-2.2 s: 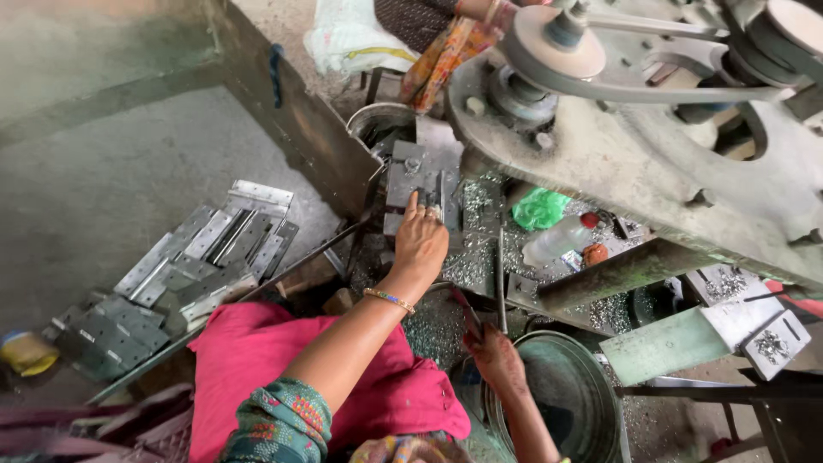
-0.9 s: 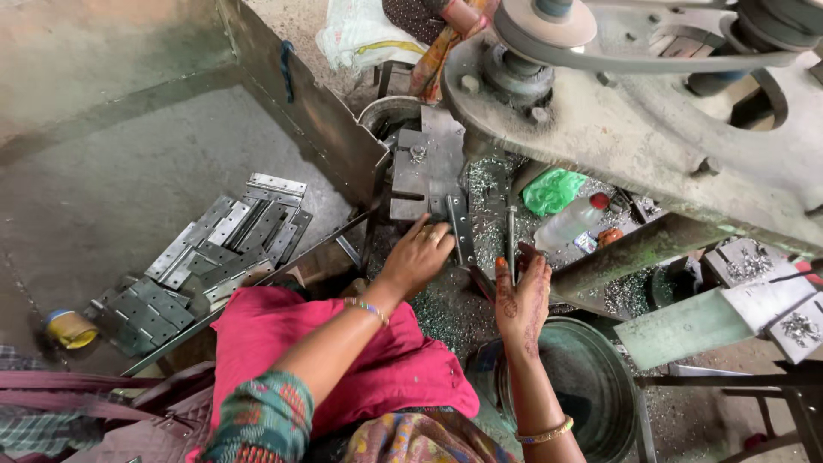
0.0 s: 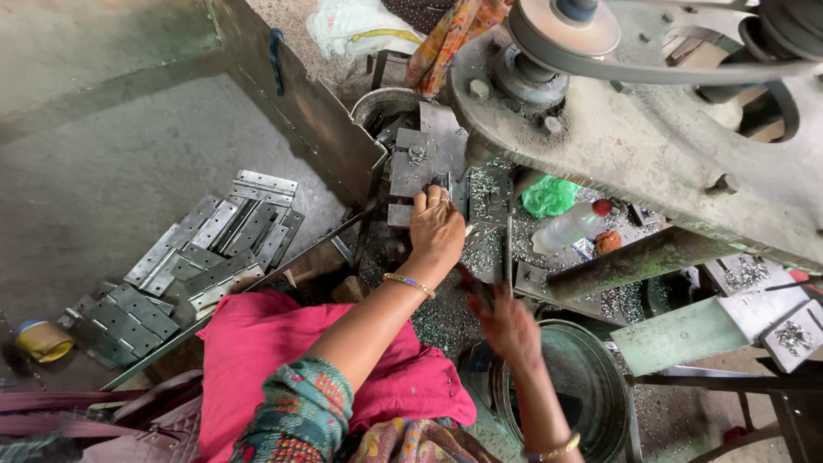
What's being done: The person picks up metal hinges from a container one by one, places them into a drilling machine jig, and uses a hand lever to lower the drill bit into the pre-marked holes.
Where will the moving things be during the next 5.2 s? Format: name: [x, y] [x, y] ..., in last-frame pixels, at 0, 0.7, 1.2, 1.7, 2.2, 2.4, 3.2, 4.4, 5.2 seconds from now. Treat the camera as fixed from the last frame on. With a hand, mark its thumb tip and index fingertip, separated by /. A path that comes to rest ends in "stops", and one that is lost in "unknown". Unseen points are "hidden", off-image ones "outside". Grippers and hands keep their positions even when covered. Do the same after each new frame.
curved red-handled lever: [471, 283] [475, 284] [473, 282] [471, 278] [471, 293] [474, 294] [479, 281] [488, 256] [465, 301]
steel hinge: [446, 197] [451, 200] [447, 200] [445, 183] [444, 162] [447, 161] [447, 142] stops
steel hinge: [237, 228] [237, 228] [237, 228] [237, 228] [237, 228] [237, 228] [237, 224] [458, 202] [443, 200]
left hand: [447, 223]/[444, 217] [446, 225]/[443, 222] [444, 224]/[436, 222] [447, 216]/[442, 221] [450, 195]/[445, 195] [449, 198]/[444, 198] [259, 233]/[243, 226] [468, 239]/[475, 208] [439, 230]/[437, 223]
right hand: [472, 305]/[484, 287] [481, 301]/[496, 300] [484, 306]/[498, 303] [484, 311]/[496, 304] [476, 322]/[483, 313] [478, 321]/[485, 316] [506, 279]/[523, 268] [485, 259]/[494, 243] [469, 328]/[479, 327]

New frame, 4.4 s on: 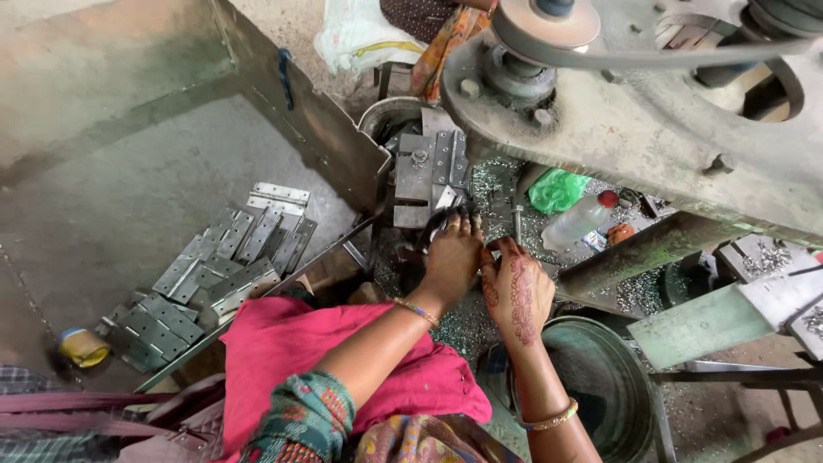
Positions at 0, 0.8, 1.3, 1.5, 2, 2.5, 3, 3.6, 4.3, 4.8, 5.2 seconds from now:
curved red-handled lever: [487, 257] [473, 304] [478, 291] [475, 277] [476, 280] [481, 289] [481, 306] [477, 314] [472, 282] [479, 273] [475, 292]
steel hinge: [450, 206] [439, 205] [443, 187] [439, 185] [444, 182] [448, 178] [444, 151] [437, 161] [457, 176] [450, 211] [443, 199]
left hand: [470, 242]/[475, 211] [441, 235]/[439, 228] [449, 227]/[443, 228] [445, 229]/[438, 232] [450, 229]/[446, 237] [447, 220]/[444, 213] [450, 188]/[444, 192] [440, 189]/[437, 176] [455, 215]/[464, 200] [450, 236]/[447, 217] [442, 219]/[439, 210]
right hand: [484, 260]/[493, 245] [479, 331]/[489, 330] [484, 319]/[495, 311] [483, 301]/[500, 299] [489, 314]/[503, 312] [486, 317]/[499, 312] [487, 325]/[499, 316] [477, 340]/[490, 338] [500, 263]/[518, 257] [500, 282]/[508, 270] [475, 317]/[490, 309]

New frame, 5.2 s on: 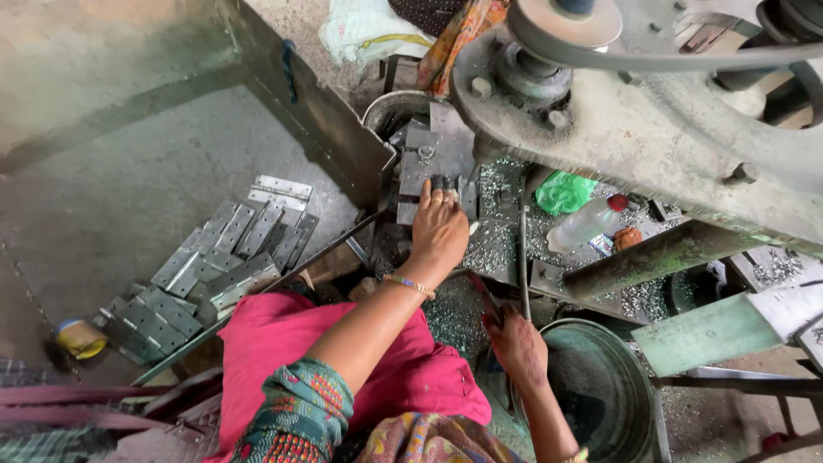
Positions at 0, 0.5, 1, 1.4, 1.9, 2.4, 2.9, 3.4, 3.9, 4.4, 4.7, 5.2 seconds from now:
curved red-handled lever: [485, 296] [482, 301] [486, 292] [485, 291] [486, 304] [492, 313] [495, 283] [490, 275] [489, 264] [485, 272] [491, 296] [494, 293]
steel hinge: [458, 201] [452, 202] [451, 184] [450, 178] [450, 163] [449, 153] [456, 148] stops
steel hinge: [230, 229] [230, 229] [230, 229] [230, 229] [230, 229] [230, 229] [220, 225] [222, 223] [439, 217] [457, 222] [461, 201] [461, 196]
left hand: [454, 219]/[451, 210] [453, 223]/[442, 195] [459, 213]/[449, 208] [452, 214]/[445, 207] [460, 200]/[455, 183] [466, 183]/[460, 182] [241, 233]/[220, 218] [234, 219]/[210, 219] [468, 260]/[483, 243] [440, 233]/[449, 205] [463, 228]/[456, 205] [464, 234]/[456, 209]
right hand: [484, 322]/[500, 313] [482, 332]/[495, 327] [485, 311]/[500, 307] [484, 311]/[504, 310] [482, 319]/[499, 313] [489, 331]/[504, 323] [522, 276]/[541, 262] [513, 269]/[528, 259] [498, 258]/[507, 251] [490, 273]/[506, 261] [493, 308]/[509, 302] [493, 315]/[510, 315]

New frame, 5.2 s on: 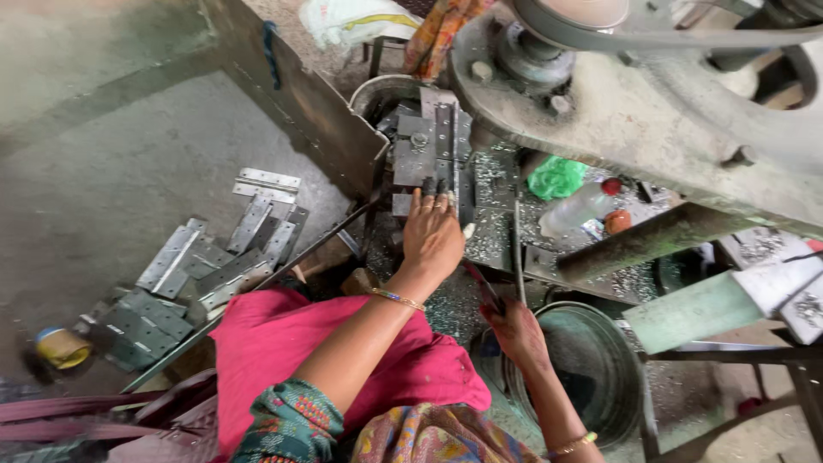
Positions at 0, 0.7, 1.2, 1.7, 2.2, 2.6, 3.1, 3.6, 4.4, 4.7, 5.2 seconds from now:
curved red-handled lever: [484, 286] [479, 272] [477, 267] [478, 280] [475, 298] [478, 293] [473, 298] [475, 303] [482, 278] [487, 285] [469, 267]
steel hinge: [454, 189] [453, 194] [450, 183] [453, 176] [448, 172] [452, 163] [450, 161] [452, 148] [497, 155] [458, 189] [442, 191]
left hand: [455, 227]/[447, 203] [447, 224]/[442, 200] [452, 213]/[443, 197] [447, 210]/[445, 195] [449, 211]/[442, 202] [452, 197]/[446, 189] [453, 195]/[449, 182] [445, 174]/[441, 164] [495, 188]/[498, 180] [467, 230]/[462, 224] [454, 217]/[443, 204]
right hand: [483, 308]/[499, 307] [487, 296]/[496, 295] [488, 297]/[500, 295] [483, 298]/[495, 296] [476, 324]/[491, 324] [480, 302]/[495, 297] [474, 326]/[490, 323] [473, 330]/[488, 322] [513, 262]/[535, 258] [498, 291]/[509, 283] [468, 273]/[482, 258]

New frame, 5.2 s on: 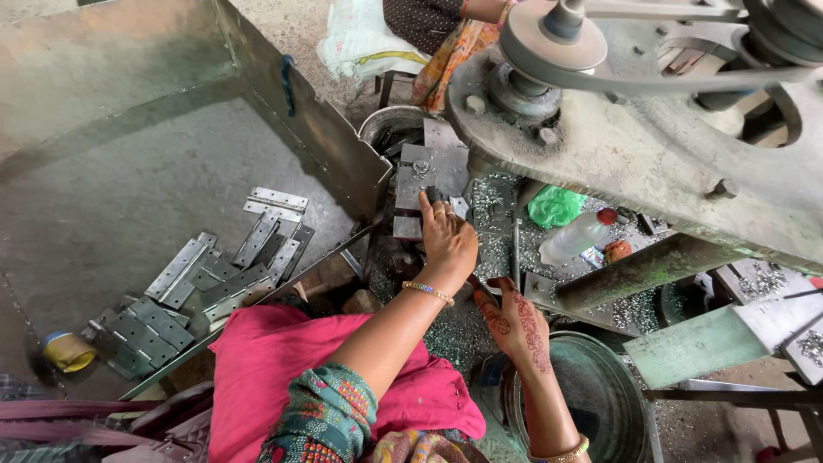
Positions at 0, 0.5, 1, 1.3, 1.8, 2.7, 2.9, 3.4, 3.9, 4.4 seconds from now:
curved red-handled lever: [480, 288] [481, 310] [482, 322] [475, 285] [480, 297] [485, 282] [488, 281] [490, 276] [491, 279] [483, 275]
steel hinge: [453, 212] [454, 202] [448, 194] [453, 189] [454, 185] [459, 176] stops
steel hinge: [238, 289] [238, 289] [238, 289] [238, 289] [238, 289] [228, 303] [225, 294] [215, 297] [240, 291] [372, 223]
left hand: [465, 237]/[455, 225] [459, 224]/[446, 209] [453, 237]/[445, 225] [455, 218]/[451, 217] [453, 212]/[448, 213] [244, 284]/[235, 269] [252, 300]/[234, 282] [254, 302]/[224, 280] [238, 306]/[217, 285] [354, 241]/[363, 227]
right hand: [478, 294]/[492, 279] [482, 335]/[499, 334] [478, 343]/[494, 338] [489, 320]/[505, 320] [486, 321]/[504, 317] [515, 262]/[530, 259] [510, 271]/[524, 265] [509, 267]/[526, 265] [512, 267]/[527, 267] [500, 265]/[513, 264]

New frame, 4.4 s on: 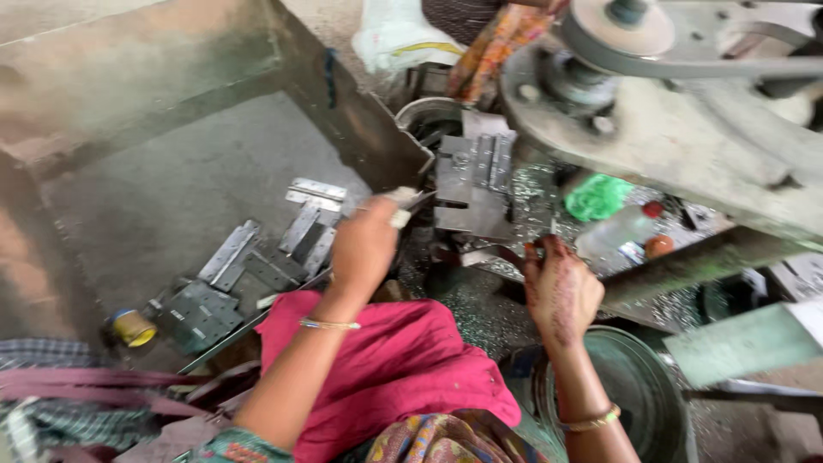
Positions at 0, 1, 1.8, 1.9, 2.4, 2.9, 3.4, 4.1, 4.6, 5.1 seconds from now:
curved red-handled lever: [512, 258] [507, 254] [512, 313] [512, 312] [515, 307] [523, 278] [513, 268] [502, 266] [507, 277] [510, 289]
steel hinge: [406, 203] [494, 185] [499, 163] [505, 167] [503, 148] [512, 234] [494, 194] [492, 189] [493, 199] [492, 189]
left hand: [384, 225]/[393, 211] [480, 224]/[474, 210] [492, 206]/[488, 189] [489, 210]/[483, 201] [485, 184]/[481, 179] [480, 257]/[488, 244] [488, 220]/[480, 214] [491, 234]/[474, 199] [482, 228]/[471, 210] [472, 220]/[470, 206]
right hand: [530, 248]/[542, 248] [512, 277]/[536, 276] [515, 338]/[523, 334] [506, 339]/[524, 341] [509, 332]/[523, 325] [539, 257]/[549, 245] [531, 267]/[544, 259] [511, 280]/[529, 269] [503, 290]/[519, 279] [507, 304]/[519, 303]

